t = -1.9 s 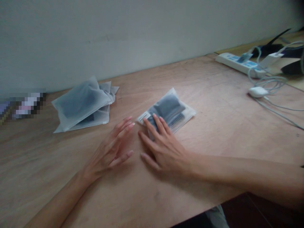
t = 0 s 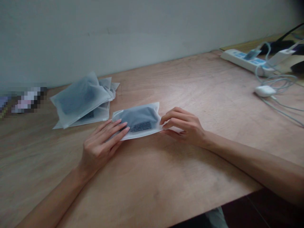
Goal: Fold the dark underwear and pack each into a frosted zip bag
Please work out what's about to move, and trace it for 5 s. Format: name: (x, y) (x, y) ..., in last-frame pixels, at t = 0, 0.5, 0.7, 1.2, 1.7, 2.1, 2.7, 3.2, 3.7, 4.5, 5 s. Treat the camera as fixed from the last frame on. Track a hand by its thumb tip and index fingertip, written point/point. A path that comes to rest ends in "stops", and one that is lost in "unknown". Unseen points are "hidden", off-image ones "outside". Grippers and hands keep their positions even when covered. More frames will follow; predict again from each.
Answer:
frosted zip bag: (137, 122) (137, 124) (137, 124) (135, 123) (131, 126) (131, 126) (139, 122) (141, 117) (141, 120) (142, 121) (144, 123)
navy blue underwear: (138, 120) (138, 122) (137, 122) (136, 122) (134, 121) (133, 122) (139, 120) (143, 115) (141, 117) (141, 119) (145, 123)
left hand: (122, 137)/(131, 130) (124, 139)/(132, 132) (126, 140)/(133, 135) (123, 137)/(128, 133) (141, 143)/(145, 140) (146, 146)/(151, 144) (118, 135)/(120, 135) (112, 129)/(113, 128) (123, 140)/(124, 139) (127, 144)/(131, 144) (134, 150)/(136, 126)
right hand: (162, 131)/(164, 130) (162, 136)/(163, 136) (161, 136)/(163, 136) (161, 137)/(160, 136) (160, 138)/(158, 141) (160, 140)/(159, 144) (165, 137)/(166, 141) (167, 133)/(167, 135) (169, 132)/(170, 131) (154, 148)/(147, 137) (152, 153)/(146, 135)

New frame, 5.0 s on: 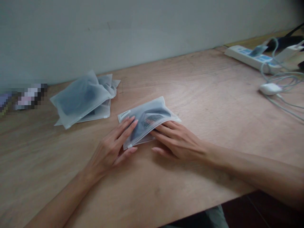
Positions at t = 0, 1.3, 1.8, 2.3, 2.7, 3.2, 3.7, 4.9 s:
frosted zip bag: (146, 120) (143, 117) (141, 104) (139, 99) stops
navy blue underwear: (146, 121) (148, 167) (152, 137) (153, 144) (157, 139) (160, 131) (156, 131) (142, 129)
left hand: (136, 147)/(137, 123) (133, 139)/(137, 126) (128, 135)/(133, 123) (123, 132)/(128, 117) (133, 169)/(143, 152) (136, 179)/(149, 157) (129, 171)/(138, 154) (112, 126)/(109, 122)
right hand: (153, 150)/(148, 133) (160, 179)/(155, 172) (158, 150)/(152, 129) (164, 125)/(159, 115) (173, 114)/(165, 108) (160, 143)/(153, 139) (175, 116)/(168, 104) (177, 104)/(175, 102)

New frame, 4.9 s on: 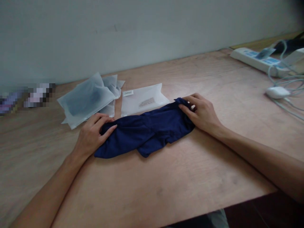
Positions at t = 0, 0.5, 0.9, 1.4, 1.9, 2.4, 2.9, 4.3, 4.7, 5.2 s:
navy blue underwear: (145, 130) (148, 131) (156, 158) (154, 155) (155, 156) (156, 154) (155, 154) (156, 149) stops
left hand: (115, 126)/(113, 121) (93, 134)/(96, 134) (74, 153)/(112, 143) (130, 153)/(135, 135) (136, 171)/(144, 134) (132, 172)/(142, 134) (130, 173)/(145, 148) (124, 203)/(128, 183) (128, 187)/(123, 195) (130, 192)/(128, 195)
right hand: (180, 105)/(178, 104) (189, 105)/(192, 100) (213, 142)/(184, 148) (170, 139)/(165, 124) (171, 135)/(161, 121) unknown

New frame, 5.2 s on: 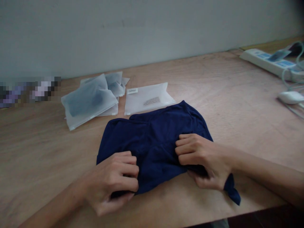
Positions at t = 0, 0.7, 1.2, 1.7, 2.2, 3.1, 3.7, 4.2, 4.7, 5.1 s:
navy blue underwear: (160, 149) (162, 147) (156, 140) (158, 137) (158, 133) (158, 131) (159, 133) (169, 131) (179, 133) (162, 135)
left hand: (132, 192)/(130, 196) (102, 181)/(114, 152) (105, 135)/(106, 113) (117, 140)/(124, 129) (128, 145)/(134, 124) unknown
right hand: (195, 175)/(198, 169) (220, 128)/(188, 133) (182, 144)/(170, 121) (193, 111)/(192, 105) (186, 122)/(184, 117) (186, 113)/(187, 105) (186, 115)/(191, 113) unknown

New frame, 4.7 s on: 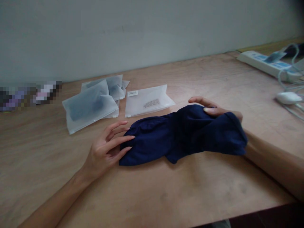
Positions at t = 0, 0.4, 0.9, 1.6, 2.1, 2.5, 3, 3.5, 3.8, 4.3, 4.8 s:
frosted zip bag: (148, 101) (148, 101) (148, 101) (148, 101) (148, 101) (148, 101) (148, 101) (148, 101) (148, 101) (146, 103) (146, 107)
navy blue underwear: (178, 135) (161, 137) (147, 141) (148, 140) (152, 139) (159, 134) (154, 143) (158, 136) (162, 132) (158, 137) (158, 136)
left hand: (129, 146)/(134, 138) (129, 145)/(139, 138) (122, 144)/(134, 130) (128, 149)/(142, 142) (129, 146)/(140, 140) (132, 174)/(145, 148) (140, 173)/(148, 151) (137, 162)/(148, 147) (132, 136)/(138, 122) (135, 133)/(142, 122) (134, 135)/(140, 122)
right hand: (202, 110)/(189, 102) (180, 115)/(172, 106) (149, 123)/(138, 119) (171, 143)/(155, 140) (167, 132)/(165, 113) (175, 127)/(170, 110) (167, 167)/(153, 154) (164, 150)/(165, 145) (173, 142)/(161, 134) (171, 147)/(160, 142) (171, 143)/(161, 140)

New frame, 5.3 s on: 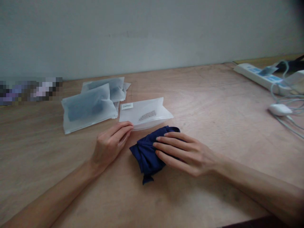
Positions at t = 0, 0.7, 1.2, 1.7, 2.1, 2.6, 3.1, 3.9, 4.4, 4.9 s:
frosted zip bag: (144, 114) (154, 119) (153, 120) (151, 121) (161, 122) (156, 122) (157, 122) (156, 122) (160, 128) (158, 130)
navy blue underwear: (152, 149) (148, 156) (144, 161) (153, 155) (160, 142) (159, 140) (157, 132) (152, 121) (157, 125) (156, 128)
left hand: (130, 130)/(134, 128) (133, 145)/(144, 138) unknown
right hand: (170, 160)/(158, 156) (167, 161)/(155, 156) (164, 160)/(149, 155) (168, 147)/(155, 138) (173, 139)/(168, 137) (171, 145)/(159, 138) (169, 147)/(161, 139) (166, 145)/(159, 133) (161, 173)/(154, 168) (166, 174)/(163, 174)

